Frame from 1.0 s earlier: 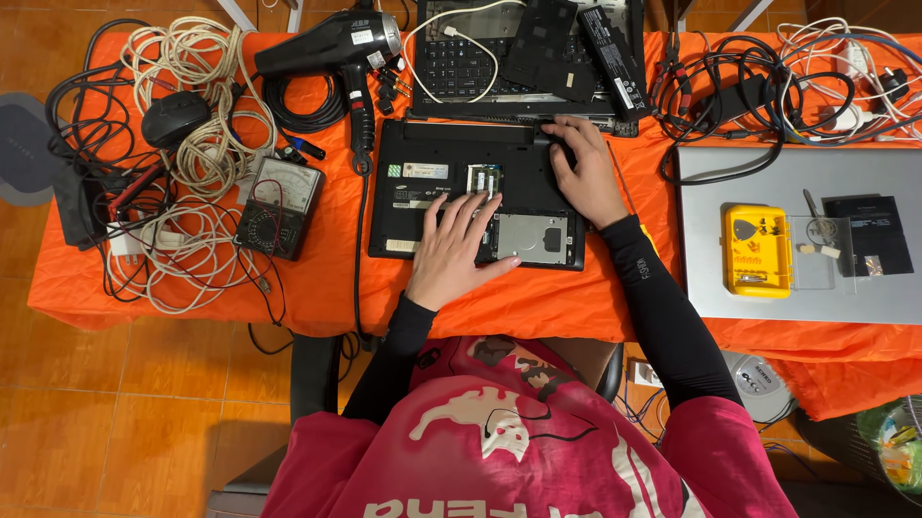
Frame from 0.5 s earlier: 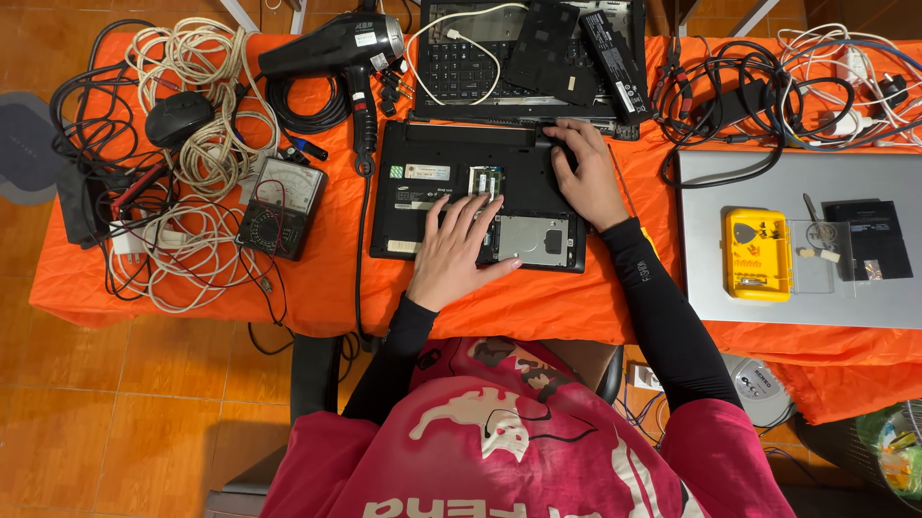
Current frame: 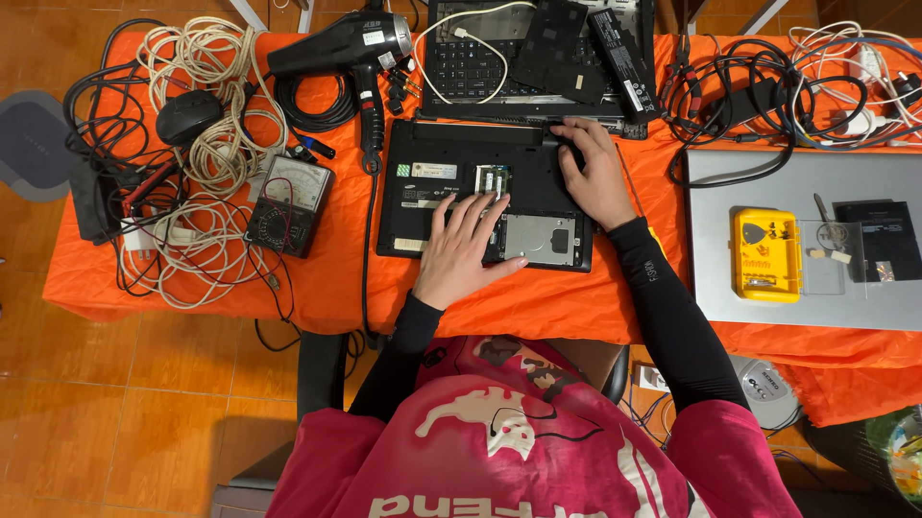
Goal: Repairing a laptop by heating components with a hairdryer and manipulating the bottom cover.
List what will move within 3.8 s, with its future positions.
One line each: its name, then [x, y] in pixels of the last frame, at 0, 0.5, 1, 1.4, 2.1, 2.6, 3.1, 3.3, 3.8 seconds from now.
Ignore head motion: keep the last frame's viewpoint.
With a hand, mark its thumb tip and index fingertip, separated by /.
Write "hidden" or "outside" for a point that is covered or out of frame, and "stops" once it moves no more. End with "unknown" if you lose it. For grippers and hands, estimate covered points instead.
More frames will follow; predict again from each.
left hand: [525, 262]/[503, 195] [525, 263]/[503, 195] [526, 263]/[503, 196] [526, 264]/[503, 197] [527, 265]/[505, 197] [529, 268]/[510, 199] [528, 269]/[503, 193] [524, 270]/[517, 211] [524, 272]/[508, 213]
right hand: [564, 148]/[556, 129] [564, 149]/[557, 129] [565, 150]/[557, 129] [565, 150]/[556, 132] [565, 150]/[557, 131] [566, 148]/[558, 129] [573, 147]/[563, 129] [587, 140]/[576, 121] [607, 235]/[621, 211]

